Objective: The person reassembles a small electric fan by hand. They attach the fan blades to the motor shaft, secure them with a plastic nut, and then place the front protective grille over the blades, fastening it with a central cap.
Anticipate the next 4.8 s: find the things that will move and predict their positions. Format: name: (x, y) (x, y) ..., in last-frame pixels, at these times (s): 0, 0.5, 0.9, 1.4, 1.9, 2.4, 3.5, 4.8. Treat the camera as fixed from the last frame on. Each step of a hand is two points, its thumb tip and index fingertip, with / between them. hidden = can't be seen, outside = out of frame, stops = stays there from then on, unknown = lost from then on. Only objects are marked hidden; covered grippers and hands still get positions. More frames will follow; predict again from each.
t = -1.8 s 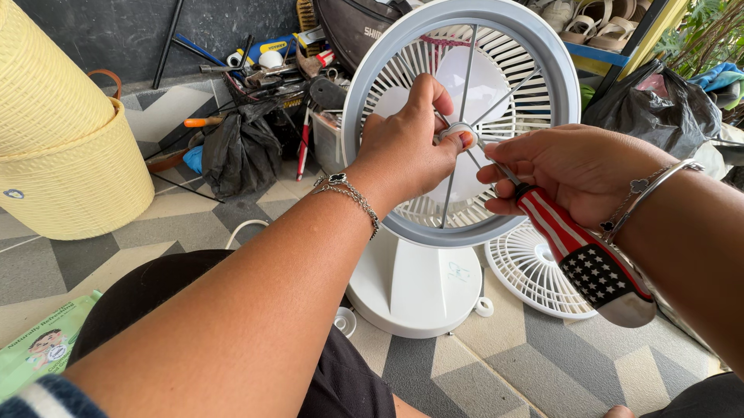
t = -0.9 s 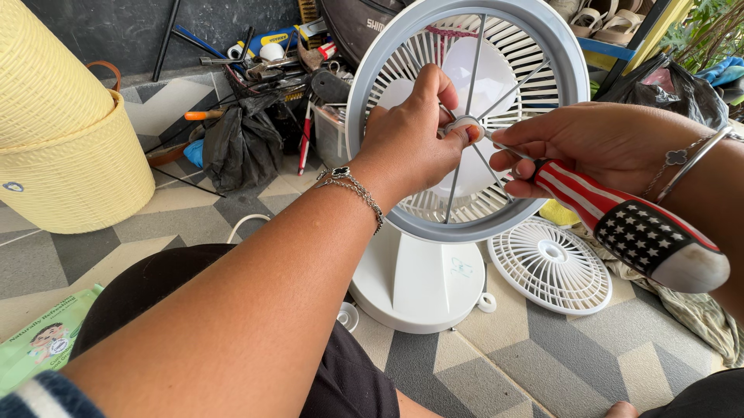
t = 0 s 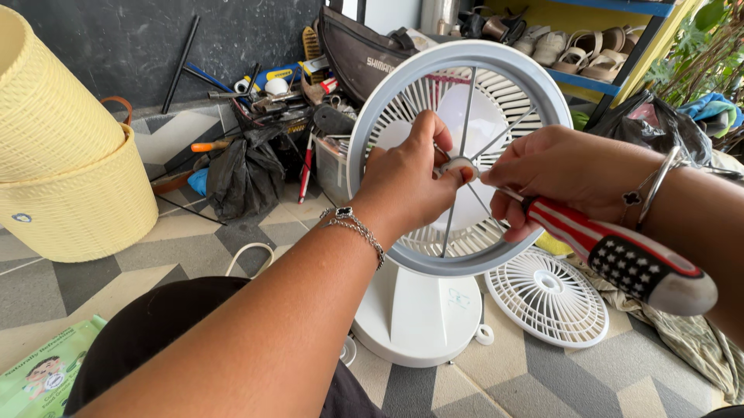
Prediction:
stars-and-stripes screwdriver: (591, 242) (598, 208) (576, 229) (574, 230) (586, 213) (562, 204) (582, 205) (588, 224)
left hand: (471, 172)/(444, 147) (470, 176)/(443, 154) (472, 181)/(454, 168) (592, 225)/(622, 273) (590, 204)/(625, 259) (468, 162)/(432, 170) (474, 164)/(448, 180) (475, 165)/(446, 179)
right hand: (481, 169)/(495, 195) (504, 172)/(496, 172) (500, 180)/(501, 174) (507, 171)/(480, 200) (575, 236)/(594, 210) (554, 217)/(574, 211) (589, 216)/(610, 204) (583, 189)/(561, 227)

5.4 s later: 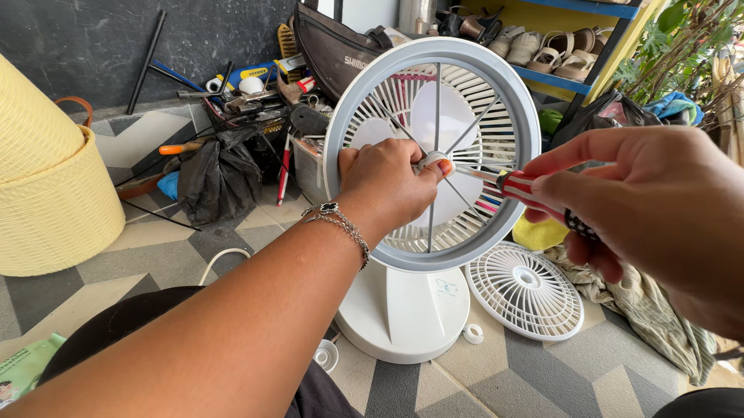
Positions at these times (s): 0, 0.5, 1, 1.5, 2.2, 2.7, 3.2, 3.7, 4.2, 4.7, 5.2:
stars-and-stripes screwdriver: (532, 193) (559, 205) (537, 189) (579, 205) (638, 336) (535, 411) stops
grey spoked fan ring: (434, 160) (434, 158) (439, 156) (438, 160) (448, 163) (436, 130) (445, 133) (457, 161) stops
small metal screw: hidden hidden hidden hidden hidden hidden hidden (502, 197) (449, 154) (442, 171) (439, 174)
left hand: (452, 168)/(424, 175) (452, 167)/(423, 174) (461, 156)/(425, 183) (455, 162)/(423, 178) (452, 163)/(425, 179) (440, 122)/(422, 135) (458, 125)/(434, 142) (462, 161)/(425, 175) (446, 157)/(446, 163) (442, 170)/(435, 168) (433, 169)/(427, 170)
right hand: (537, 187)/(535, 182) (574, 183)/(539, 209) (548, 203)/(549, 189) (566, 177)/(550, 196) (578, 324)/(537, 295) (496, 390)/(468, 363) (466, 362)/(470, 365) (520, 203)/(517, 203) (453, 160)/(454, 151) (474, 154)/(465, 141) (477, 159)/(472, 142)

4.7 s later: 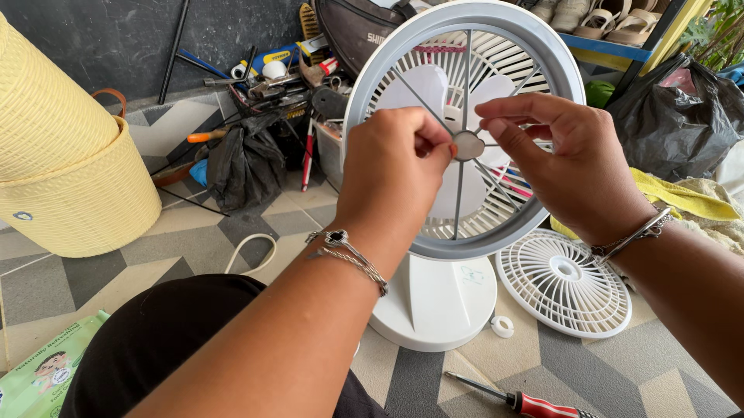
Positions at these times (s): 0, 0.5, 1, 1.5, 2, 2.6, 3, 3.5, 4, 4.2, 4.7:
stars-and-stripes screwdriver: (532, 405) (532, 405) (532, 405) (532, 405) (532, 405) (524, 367) (584, 265) (554, 252) (544, 249) (549, 234) (581, 219)
left hand: (454, 151)/(446, 148) (445, 150)/(438, 151) (453, 144)/(442, 145) (453, 149)/(441, 139) (443, 141)/(444, 140) (440, 139)/(445, 136) (438, 141)/(445, 137) (437, 140)/(444, 140) (440, 138)/(445, 140) (436, 139)/(443, 143) (461, 150)/(451, 148)
right hand: (488, 132)/(479, 118) (493, 138)/(488, 119) (494, 141)/(487, 119) (490, 144)/(479, 130) (531, 206)/(520, 189) (514, 380)/(502, 360) (526, 211)/(522, 233) (500, 199)/(501, 225) (494, 194)/(496, 224) (511, 178)/(494, 211) (538, 176)/(513, 159)

